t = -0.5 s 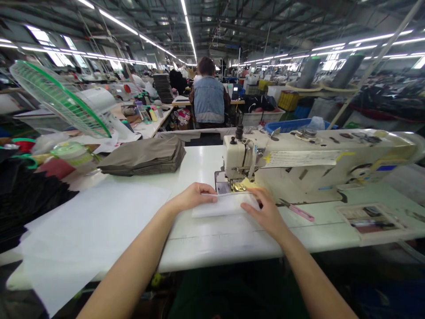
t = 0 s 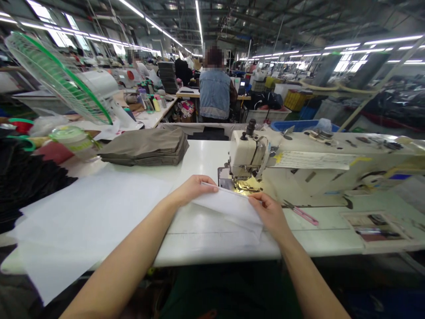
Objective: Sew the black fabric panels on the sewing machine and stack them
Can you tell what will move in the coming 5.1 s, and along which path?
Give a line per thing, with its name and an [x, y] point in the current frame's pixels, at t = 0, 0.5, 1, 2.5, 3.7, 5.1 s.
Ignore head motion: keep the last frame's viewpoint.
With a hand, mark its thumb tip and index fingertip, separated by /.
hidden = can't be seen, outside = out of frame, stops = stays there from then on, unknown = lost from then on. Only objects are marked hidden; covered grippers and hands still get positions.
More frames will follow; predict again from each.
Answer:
folded white fabric strip: [230, 206] [233, 204] [231, 207] [244, 212] [231, 207] [240, 193]
left hand: [221, 190]/[216, 191] [217, 188]/[217, 187] [214, 186]/[215, 186] [224, 204]/[213, 204] [232, 195]/[227, 198] [224, 185]/[224, 183]
right hand: [251, 198]/[249, 200] [253, 197]/[250, 198] [249, 207]/[249, 206] [272, 196]/[268, 193] [253, 192]/[253, 186] [263, 189]/[268, 190]

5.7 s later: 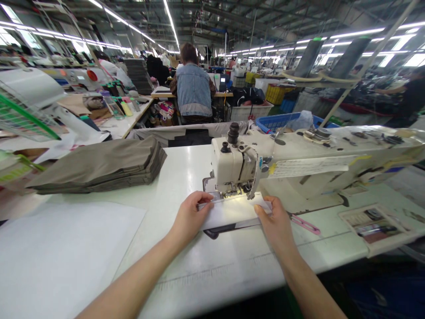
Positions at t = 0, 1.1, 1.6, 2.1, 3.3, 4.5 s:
folded white fabric strip: [234, 211] [233, 210] [233, 210] [226, 235] [230, 212] [231, 212]
left hand: [210, 204]/[211, 201] [208, 202]/[210, 198] [203, 203]/[209, 195] [206, 205]/[198, 229] [213, 212]/[209, 212] [209, 210]/[209, 209]
right hand: [258, 204]/[262, 201] [258, 204]/[262, 201] [258, 205]/[261, 199] [267, 228]/[263, 224] [257, 202]/[256, 206] [259, 202]/[258, 205]

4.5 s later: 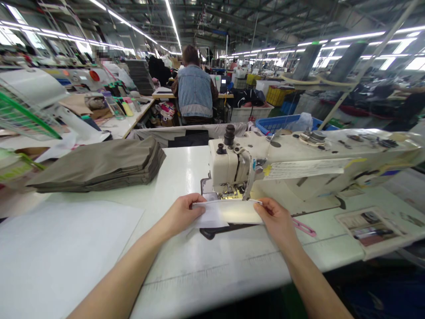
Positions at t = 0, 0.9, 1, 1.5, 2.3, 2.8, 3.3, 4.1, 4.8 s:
folded white fabric strip: [228, 213] [228, 213] [230, 212] [235, 213] [170, 273] [170, 299] [221, 276] [224, 251] [218, 243]
left hand: [205, 210]/[205, 210] [204, 208]/[206, 209] [201, 207]/[206, 210] [197, 216]/[207, 226] [118, 318]/[122, 317] outside/[148, 314] [209, 306]/[211, 276] [222, 241]/[222, 221] [220, 229]/[226, 210]
right hand: [256, 204]/[255, 206] [257, 206]/[255, 207] [257, 207]/[255, 208] [265, 213]/[264, 212] [252, 226]/[250, 221] [229, 254]/[225, 244] [225, 264]/[209, 259] [233, 262]/[218, 243] [236, 252]/[221, 235]

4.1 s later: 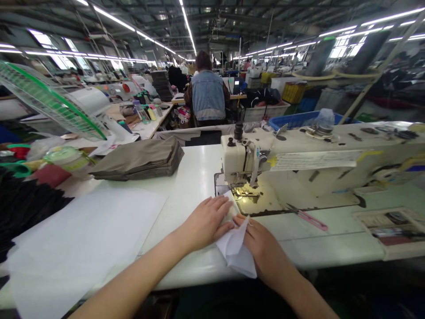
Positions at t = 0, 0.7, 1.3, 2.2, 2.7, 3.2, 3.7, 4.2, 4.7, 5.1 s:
folded white fabric strip: [234, 233] [229, 226] [231, 220] [227, 200] [219, 185] [216, 176] [213, 181] [235, 244] [243, 240] [241, 238]
left hand: [233, 224]/[233, 209] [231, 215]/[237, 200] [230, 213]/[235, 199] [230, 238]/[238, 220] [224, 206]/[231, 194] [224, 202]/[230, 191] [224, 205]/[226, 193] [230, 242]/[228, 215] [229, 224]/[224, 226] [224, 227]/[220, 227]
right hand: [242, 243]/[229, 226] [245, 235]/[231, 219] [250, 242]/[235, 221] [242, 229]/[232, 223] [232, 212]/[228, 207] [237, 222]/[230, 209] [242, 217]/[236, 209] [241, 227]/[236, 210] [256, 224]/[249, 208] [259, 226]/[256, 212]

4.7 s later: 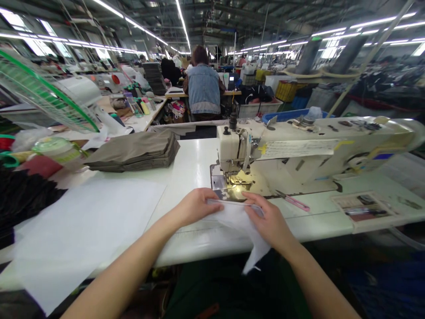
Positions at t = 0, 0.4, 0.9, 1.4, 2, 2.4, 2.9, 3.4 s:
folded white fabric strip: [236, 220] [234, 218] [231, 218] [223, 223] [216, 228] [218, 254] [241, 206] [241, 204]
left hand: [224, 207]/[218, 209] [219, 209]/[215, 210] [213, 207]/[213, 207] [202, 197]/[197, 198] [232, 220]/[229, 210] [238, 271]/[247, 254] [226, 194]/[222, 199] [224, 191]/[222, 197]
right hand: [247, 206]/[241, 194] [249, 207]/[248, 197] [246, 212]/[246, 208] [247, 229]/[233, 231] [233, 260]/[221, 250] [247, 223]/[246, 213] [263, 193]/[263, 197] [266, 191]/[264, 196]

